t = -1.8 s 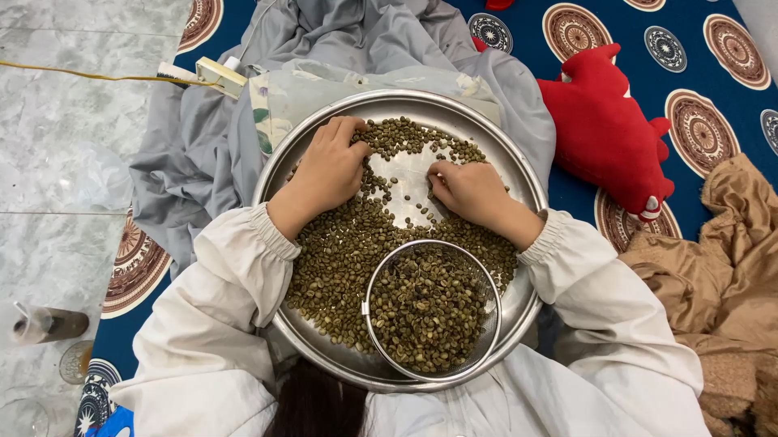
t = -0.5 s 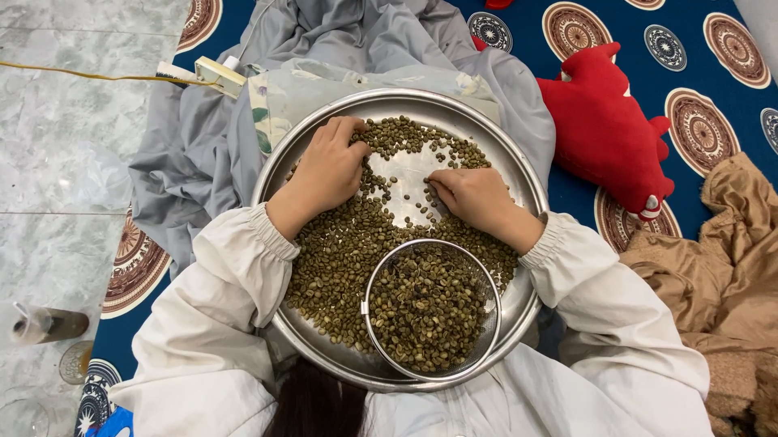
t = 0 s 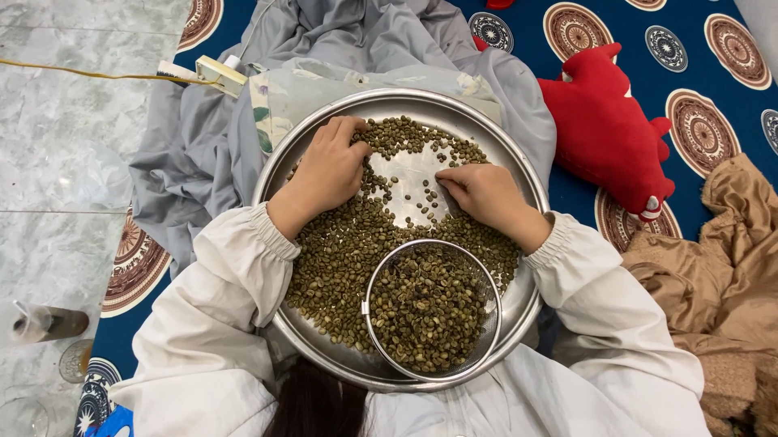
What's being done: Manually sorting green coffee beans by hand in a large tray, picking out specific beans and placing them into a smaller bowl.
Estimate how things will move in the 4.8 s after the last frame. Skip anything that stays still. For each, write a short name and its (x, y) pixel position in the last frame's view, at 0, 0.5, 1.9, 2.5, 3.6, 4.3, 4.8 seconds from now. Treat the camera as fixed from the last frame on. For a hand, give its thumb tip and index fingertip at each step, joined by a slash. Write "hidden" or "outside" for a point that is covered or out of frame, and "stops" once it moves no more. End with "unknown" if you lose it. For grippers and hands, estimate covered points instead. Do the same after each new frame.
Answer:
right hand: (445, 182)/(439, 175) (436, 179)/(437, 180) (437, 161)/(436, 158) (436, 159)/(436, 155) (425, 152)/(425, 149) (444, 120)/(442, 125) (427, 154)/(426, 153)

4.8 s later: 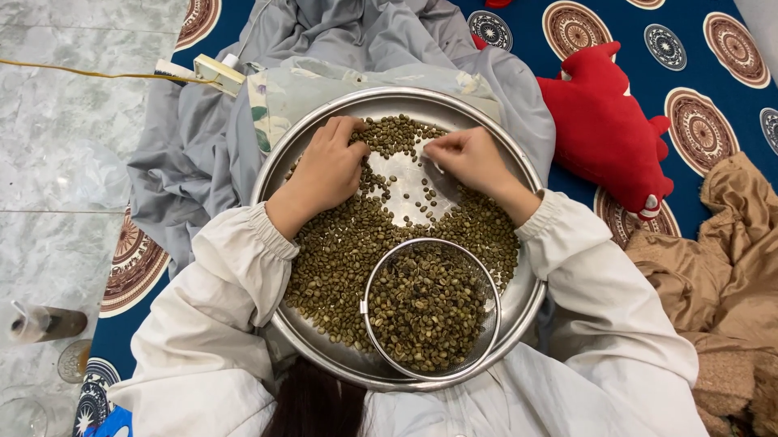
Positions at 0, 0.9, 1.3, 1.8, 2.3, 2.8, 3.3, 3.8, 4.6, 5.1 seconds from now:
left hand: (355, 158)/(362, 156) (381, 194)/(377, 191) (383, 187)/(375, 187) (395, 207)/(399, 211) (387, 200)/(390, 202) (371, 145)/(367, 147) (381, 140)/(376, 137) (387, 143)/(383, 140) (385, 141)/(379, 141) (384, 138)/(379, 141)
right hand: (427, 154)/(426, 152) (396, 200)/(389, 186) (392, 193)/(389, 186) (427, 135)/(430, 143) (416, 154)/(413, 148) (434, 117)/(432, 119) (403, 151)/(399, 148) (397, 152)/(392, 145) (424, 122)/(423, 133) (417, 256)/(441, 284)

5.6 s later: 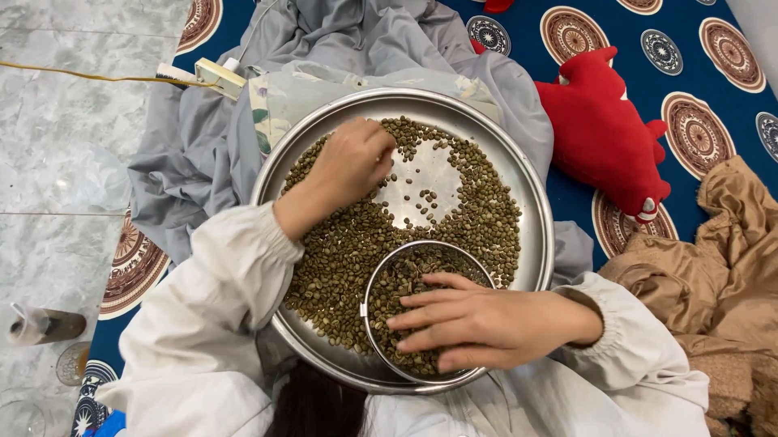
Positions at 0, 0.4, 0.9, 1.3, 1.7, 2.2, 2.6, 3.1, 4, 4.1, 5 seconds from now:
small handful of green coffee beans: hidden hidden hidden hidden hidden hidden hidden (415, 144) (400, 175) stops
left hand: (387, 151)/(386, 149) (422, 304)/(421, 302) (347, 158)/(345, 155) (362, 171)/(359, 170) (368, 175)/(367, 171) (364, 183)/(361, 182) (378, 179)/(372, 179) (370, 153)/(373, 153) (368, 179)/(370, 177) (369, 178)/(370, 178) (358, 182)/(362, 184)
right hand: (446, 368)/(405, 347) (479, 224)/(453, 220) (413, 155)/(409, 148) (410, 145)/(416, 145) (418, 145)/(422, 146) (384, 188)/(379, 182) (392, 179)/(395, 175) (420, 136)/(413, 135) (394, 184)/(393, 179) (395, 184)/(395, 177) (387, 194)/(378, 186)

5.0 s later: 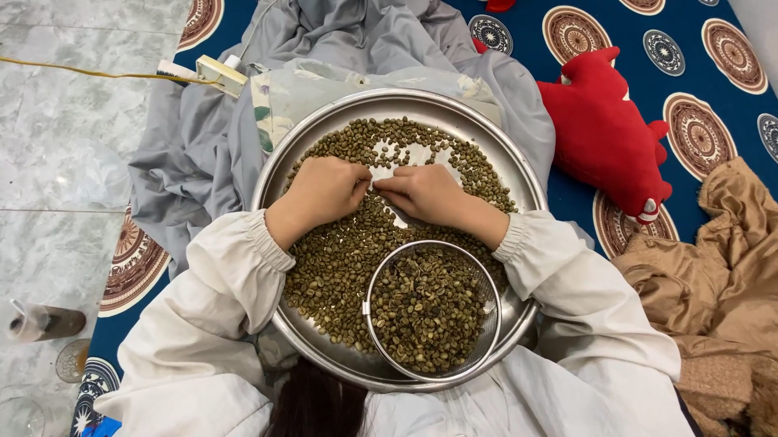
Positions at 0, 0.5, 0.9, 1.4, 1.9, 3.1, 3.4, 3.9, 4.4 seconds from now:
small handful of green coffee beans: (401, 178) (402, 180) (398, 173) (393, 165) (383, 162) hidden hidden (413, 173) hidden
left hand: (360, 180)/(363, 182) (354, 169)/(357, 167) (352, 176)/(354, 175) (352, 178)/(357, 177) (354, 152)/(349, 145) (354, 187)/(353, 187) (358, 188)/(359, 187) (365, 189)/(359, 188) (350, 179)/(368, 188)
right hand: (389, 192)/(379, 184) (403, 175)/(390, 180) (381, 187)/(378, 184) (393, 159)/(389, 165) (387, 153)/(380, 156) (385, 196)/(376, 190) (380, 187)/(380, 183) (416, 168)/(407, 172) (393, 201)/(390, 193)

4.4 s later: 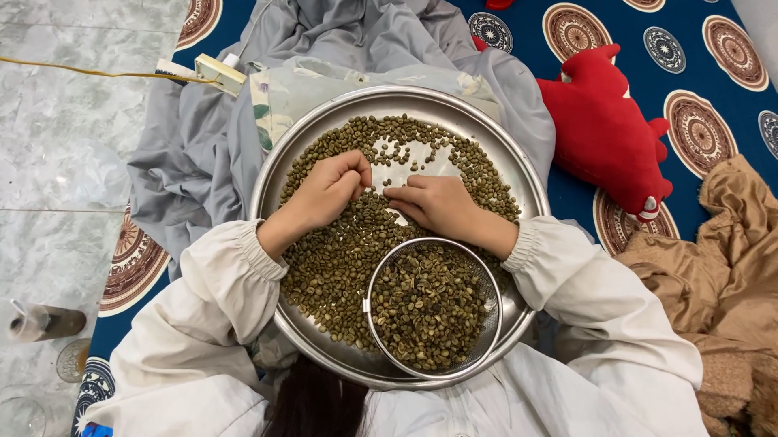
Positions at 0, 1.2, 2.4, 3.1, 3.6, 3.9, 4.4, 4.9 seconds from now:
left hand: (351, 179)/(369, 188) (367, 190)/(367, 191) (369, 188)/(369, 185) (367, 181)/(368, 181) (375, 169)/(379, 165) (374, 166)/(375, 168) (372, 166)/(373, 165) (375, 160)/(379, 152)
right hand: (393, 201)/(390, 193) (409, 219)/(402, 211) (428, 168)/(422, 161) (424, 167)/(422, 158) (410, 145)/(394, 140) (411, 146)/(404, 145) (451, 168)/(440, 160) (460, 141)/(453, 140)

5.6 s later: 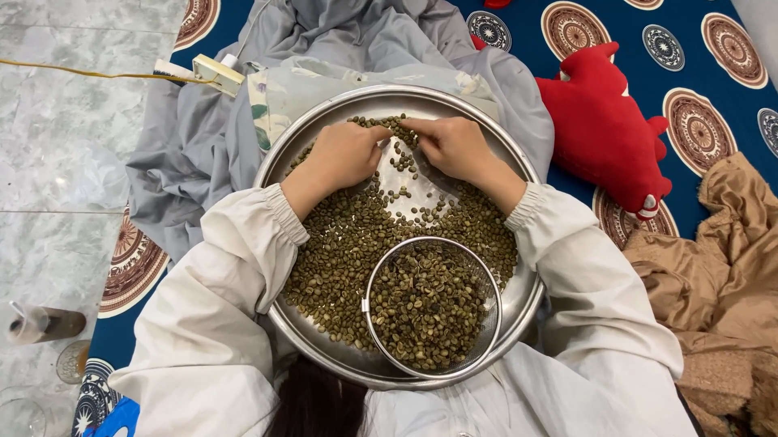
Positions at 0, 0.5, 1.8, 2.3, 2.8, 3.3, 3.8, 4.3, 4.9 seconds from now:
left hand: (373, 145)/(385, 136) (369, 149)/(380, 133) (367, 144)/(375, 136) (379, 148)/(376, 149) (381, 138)/(374, 135) (378, 138)/(378, 139) (379, 135)/(381, 136) (375, 121)/(381, 127) (361, 117)/(368, 124)
right hand: (423, 137)/(403, 124) (414, 141)/(411, 137) (451, 108)/(446, 112) (441, 126)/(425, 123) (434, 147)/(425, 139) (431, 142)/(430, 137) (445, 111)/(448, 119) (437, 136)/(424, 128) (449, 134)/(440, 131)

